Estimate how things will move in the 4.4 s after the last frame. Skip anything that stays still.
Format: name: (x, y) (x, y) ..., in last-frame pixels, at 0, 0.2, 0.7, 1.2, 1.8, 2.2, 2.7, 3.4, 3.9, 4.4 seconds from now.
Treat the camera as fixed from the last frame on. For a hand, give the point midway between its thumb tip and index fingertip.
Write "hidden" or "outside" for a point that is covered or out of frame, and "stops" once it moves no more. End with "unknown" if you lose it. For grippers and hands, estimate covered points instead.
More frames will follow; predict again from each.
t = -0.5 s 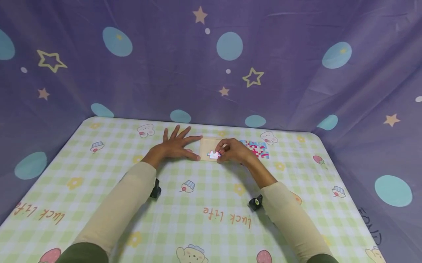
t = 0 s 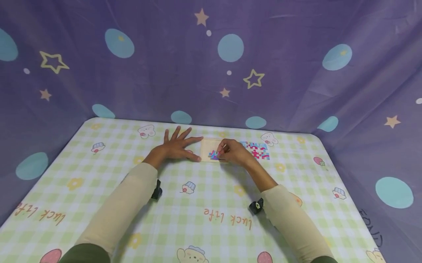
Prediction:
blue and purple jigsaw piece: (214, 156) (214, 155) (215, 155) (222, 154) (239, 156) (248, 159) (256, 163) stops
right hand: (214, 154) (214, 153) (216, 153) (224, 153) (240, 156) (248, 157) (255, 161) (254, 162) (250, 159) (231, 155)

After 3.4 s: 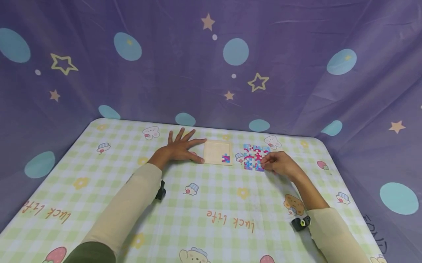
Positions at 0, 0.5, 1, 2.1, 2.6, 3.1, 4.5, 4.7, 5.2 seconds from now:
pink and blue jigsaw corner piece: (226, 159) (226, 159) (226, 159) (226, 158) (227, 158) (227, 157) (258, 161) (262, 163) (269, 166)
right hand: (257, 164) (253, 161) (235, 157) (221, 159) (221, 158) (223, 153) (256, 158) (260, 158) (267, 161)

